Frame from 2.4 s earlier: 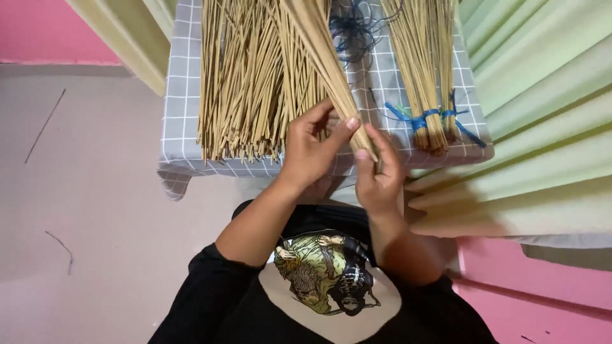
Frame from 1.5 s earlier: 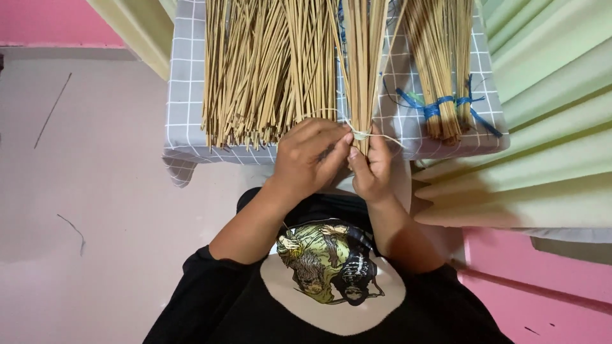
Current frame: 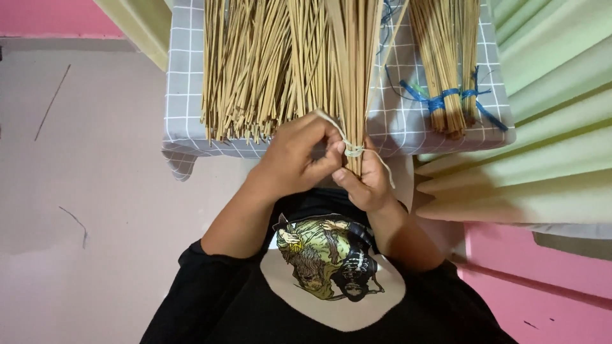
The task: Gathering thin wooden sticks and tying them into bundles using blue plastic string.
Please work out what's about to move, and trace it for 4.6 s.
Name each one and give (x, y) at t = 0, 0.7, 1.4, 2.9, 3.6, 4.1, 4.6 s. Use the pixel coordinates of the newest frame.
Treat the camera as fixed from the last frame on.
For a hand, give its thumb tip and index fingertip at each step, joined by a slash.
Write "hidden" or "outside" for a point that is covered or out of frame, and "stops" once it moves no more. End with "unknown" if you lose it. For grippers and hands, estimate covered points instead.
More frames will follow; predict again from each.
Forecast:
bunch of thin wooden sticks: (356, 76) (391, 62) (181, 88) (169, 111) (143, 130) (151, 142) (152, 109)
white string: (353, 150) (368, 114) (330, 143) (318, 151) (488, 72) hidden hidden
left hand: (343, 145)/(338, 145) (274, 143)/(289, 157) (257, 90)/(275, 118) (226, 106)/(248, 131) (143, 115)/(172, 127) (169, 118)/(201, 137) (231, 112)/(245, 131)
right hand: (332, 174)/(327, 155) (386, 136)/(374, 93) (362, 136)/(363, 111) (346, 161)/(336, 139) (520, 49)/(506, 52) unknown

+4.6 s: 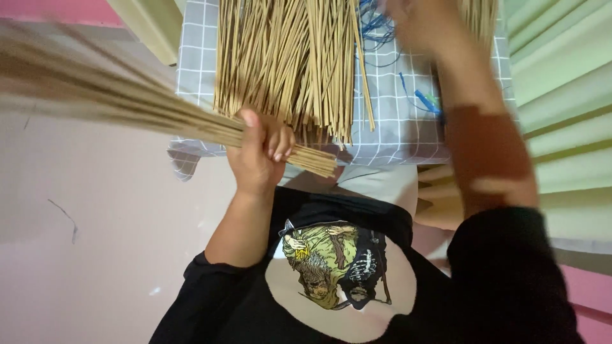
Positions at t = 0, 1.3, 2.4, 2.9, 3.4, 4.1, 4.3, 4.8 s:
bunch of thin wooden sticks: (163, 110) (408, 63) (424, 73) (394, 72) (413, 67) (395, 75) (387, 75) (406, 63)
left hand: (242, 115)/(255, 134) (337, 113)/(343, 116) (222, 83)/(220, 85) (301, 119)/(302, 120) (235, 72)/(242, 79) (292, 119)/(292, 119) (338, 143)/(338, 136) (205, 79)/(207, 84)
right hand: (373, 25)/(367, 27) (360, 134)/(357, 133) (362, 136)/(356, 139) (341, 141)/(336, 143) (369, 127)/(360, 136) (346, 136)/(348, 135) (334, 143)/(340, 146) (366, 134)/(357, 133)

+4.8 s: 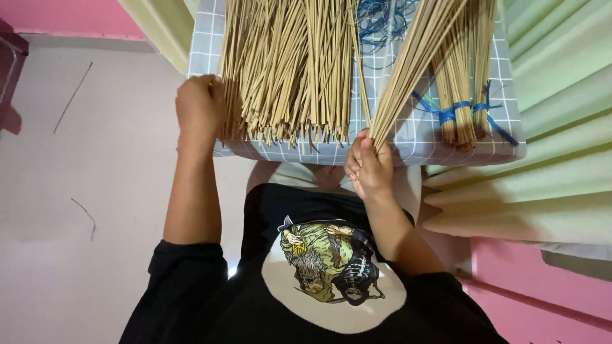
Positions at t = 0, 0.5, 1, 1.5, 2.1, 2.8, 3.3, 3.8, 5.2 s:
bunch of thin wooden sticks: (409, 67) (398, 79) (382, 78) (393, 78) (382, 84) (409, 79) (402, 82) (396, 83) (396, 84)
single thin wooden stick: hidden hidden hidden hidden (352, 79) (218, 35) hidden hidden hidden
left hand: (215, 82)/(218, 86) (291, 115)/(292, 113) (294, 109)/(303, 116) (231, 78)/(229, 80) (333, 136)/(338, 135) (210, 67)/(212, 69) (214, 78)/(217, 83) (220, 75)/(221, 76) (209, 80)/(209, 85)
right hand: (370, 136)/(362, 135) (352, 139)/(351, 145) (347, 142)/(346, 143) (358, 140)/(353, 138) (339, 150)/(336, 154) (363, 142)/(360, 139) (360, 141)/(357, 139) (360, 140)/(353, 137) (350, 144)/(348, 137)

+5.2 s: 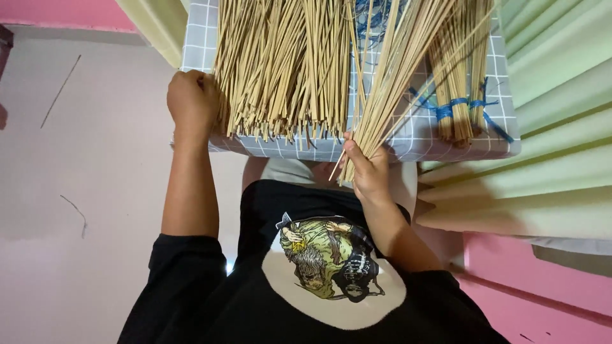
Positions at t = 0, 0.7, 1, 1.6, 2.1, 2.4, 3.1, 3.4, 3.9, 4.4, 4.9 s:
bunch of thin wooden sticks: (394, 81) (394, 82) (399, 82) (374, 82) (402, 80) (394, 84) (395, 82) (395, 83) (403, 83) (412, 85) (412, 82)
left hand: (206, 80)/(207, 85) (290, 137)/(290, 146) (212, 82)/(212, 84) (318, 171)/(326, 162) (206, 82)/(208, 84) (220, 95)/(218, 98) (337, 169)/(337, 146) (289, 134)/(295, 124) (248, 83)/(246, 84) (295, 182)/(298, 186) (252, 84)/(253, 89)
right hand: (349, 142)/(346, 135) (349, 143)/(348, 136) (351, 139)/(354, 132) (329, 152)/(331, 142) (356, 140)/(356, 132) (352, 142)/(351, 134) (340, 148)/(345, 140) (354, 137)/(353, 135) (364, 137)/(360, 132) (373, 133)/(371, 130) (372, 134)/(369, 131)

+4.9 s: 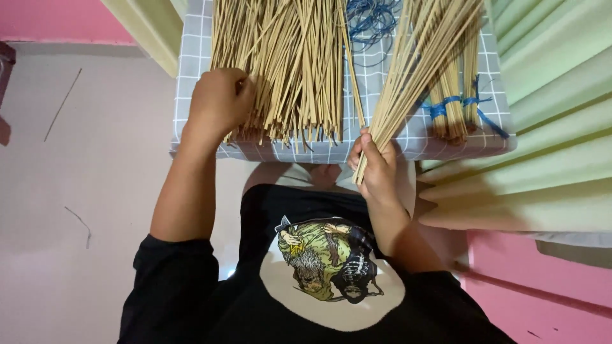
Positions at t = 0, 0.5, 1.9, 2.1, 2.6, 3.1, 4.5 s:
bunch of thin wooden sticks: (406, 81) (389, 81) (382, 84) (401, 84) (400, 85) (385, 85) (406, 85)
left hand: (247, 84)/(248, 89) (340, 178)/(341, 160) (326, 175)/(327, 175) (286, 141)/(289, 154) (218, 88)/(213, 87) (330, 176)/(320, 163) (219, 94)/(216, 102)
right hand: (368, 133)/(365, 130) (341, 146)/(344, 140) (334, 148)/(336, 145) (349, 143)/(348, 141) (353, 141)/(351, 140) (337, 147)/(337, 139) (356, 141)/(352, 136)

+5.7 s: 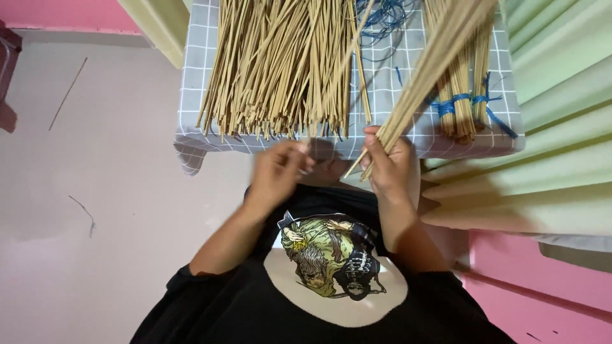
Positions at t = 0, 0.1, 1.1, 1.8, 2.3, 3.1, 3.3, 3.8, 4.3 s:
bunch of thin wooden sticks: (423, 81) (434, 81) (390, 84) (413, 84) (388, 83) (405, 81) (430, 83) (405, 72) (392, 84)
single thin wooden stick: hidden hidden hidden hidden hidden hidden (191, 44) (223, 51) hidden
left hand: (299, 150)/(305, 149) (273, 131)/(278, 137) (315, 168)/(314, 159) (213, 96)/(215, 88) (252, 117)/(251, 119) (277, 150)/(281, 138) (198, 92)/(200, 85) (216, 105)/(213, 97) (340, 182)/(336, 180)
right hand: (372, 133)/(369, 128) (378, 132)/(374, 126) (342, 147)/(344, 135) (363, 141)/(363, 124) (346, 145)/(346, 133) (359, 141)/(355, 134) (378, 134)/(370, 131) (367, 138)/(357, 136) (353, 139)/(342, 137)

